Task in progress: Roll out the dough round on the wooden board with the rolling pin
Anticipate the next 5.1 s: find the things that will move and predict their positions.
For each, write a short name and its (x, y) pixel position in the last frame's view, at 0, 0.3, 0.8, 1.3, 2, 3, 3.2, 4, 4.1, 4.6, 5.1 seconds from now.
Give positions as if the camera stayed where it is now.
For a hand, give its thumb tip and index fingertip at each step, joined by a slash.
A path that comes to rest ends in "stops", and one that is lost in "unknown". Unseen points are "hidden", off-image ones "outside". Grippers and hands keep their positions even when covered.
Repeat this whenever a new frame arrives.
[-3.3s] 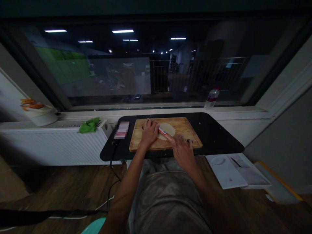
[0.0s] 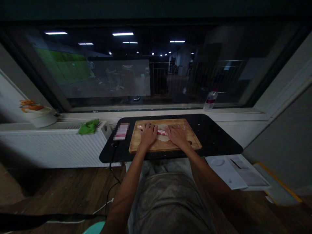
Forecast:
left hand: (156, 127)/(156, 128) (156, 127)/(155, 129) (156, 127)/(156, 128) (156, 127)/(155, 129) (149, 126)/(149, 127) (145, 126)/(148, 126) (146, 126)/(149, 126) (151, 129)/(152, 129) (151, 129)/(152, 129) (153, 124)/(153, 123) (151, 126)/(152, 124)
right hand: (166, 127)/(167, 128) (167, 126)/(167, 125) (168, 121)/(168, 119) (166, 132)/(168, 127) (168, 126)/(169, 129) (181, 120)/(173, 125) (179, 121)/(173, 126) (176, 128)/(175, 129) (176, 127)/(175, 129) (174, 124)/(174, 124) (176, 121)/(174, 116)

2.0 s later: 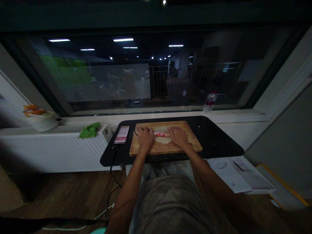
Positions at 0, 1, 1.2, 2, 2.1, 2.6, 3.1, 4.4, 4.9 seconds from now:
right hand: (169, 128)/(170, 131) (181, 122)/(173, 127) (179, 123)/(173, 128) (176, 130)/(175, 131) (176, 129)/(175, 131) (175, 126)/(175, 126) (177, 123)/(174, 119) (174, 123)/(173, 127) (174, 124)/(174, 127)

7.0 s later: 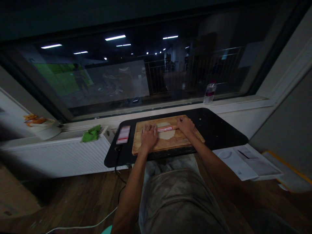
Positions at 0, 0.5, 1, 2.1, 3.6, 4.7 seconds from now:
wooden rolling pin with red label: (167, 128) (167, 127) (168, 128) (169, 127) (171, 134) (174, 140)
right hand: (178, 117)/(178, 120) (178, 118)/(178, 120) (179, 115)/(179, 118) (182, 114)/(181, 118) (183, 129)/(181, 132) (188, 137)/(186, 142)

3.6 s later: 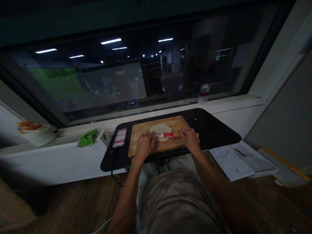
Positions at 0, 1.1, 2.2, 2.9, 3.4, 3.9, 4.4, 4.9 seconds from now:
wooden rolling pin with red label: (168, 135) (170, 141) (168, 132) (164, 128) (165, 126) (167, 111) (166, 113) (166, 114)
left hand: (154, 136)/(157, 134) (160, 135)/(162, 136) (164, 138)/(160, 130) (165, 139)/(162, 129) (161, 138)/(161, 128) (165, 138)/(157, 128) (171, 133)/(163, 128) (163, 137)/(163, 131)
right hand: (179, 130)/(178, 133) (185, 137)/(182, 142) (177, 121)/(175, 123) (170, 121)/(167, 124) (171, 125)/(166, 124) (172, 118)/(173, 118) stops

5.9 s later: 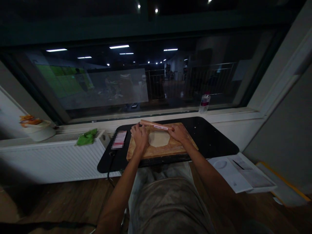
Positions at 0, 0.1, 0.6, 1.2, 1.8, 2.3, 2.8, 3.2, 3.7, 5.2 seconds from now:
wooden rolling pin with red label: (161, 127) (161, 127) (167, 120) (166, 121) (165, 123) (162, 126) (161, 137) (161, 135) (162, 137) (162, 138)
left hand: (142, 126)/(141, 124) (142, 126)/(144, 125) (159, 145)/(156, 132) (156, 146)/(157, 137) (152, 141)/(153, 139) (148, 133)/(147, 132) (148, 130)/(150, 131) (149, 130)/(150, 128) (150, 135)/(151, 131) (150, 133)/(150, 127)
right hand: (168, 128)/(167, 128) (168, 128)/(168, 128) (171, 126)/(172, 126) (170, 127)/(171, 127) (168, 128)/(170, 128) (166, 128)/(166, 127) (170, 129)/(171, 130) (171, 127)/(171, 129) (173, 131)/(174, 134) (173, 132)/(174, 134)

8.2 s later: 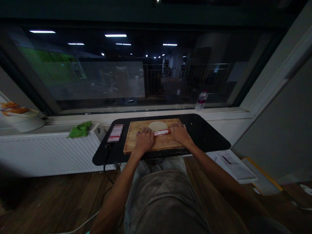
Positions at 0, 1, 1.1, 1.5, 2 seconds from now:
wooden rolling pin with red label: (161, 133) (160, 130) (160, 130) (160, 129) (166, 122)
left hand: (152, 132)/(152, 131) (150, 126)/(151, 123) (150, 126)/(151, 122) (141, 120)/(143, 117) (146, 129)/(150, 125)
right hand: (171, 127)/(171, 127) (171, 124)/(171, 126) (170, 124)/(171, 126) (164, 130)/(166, 128) (170, 124)/(170, 121)

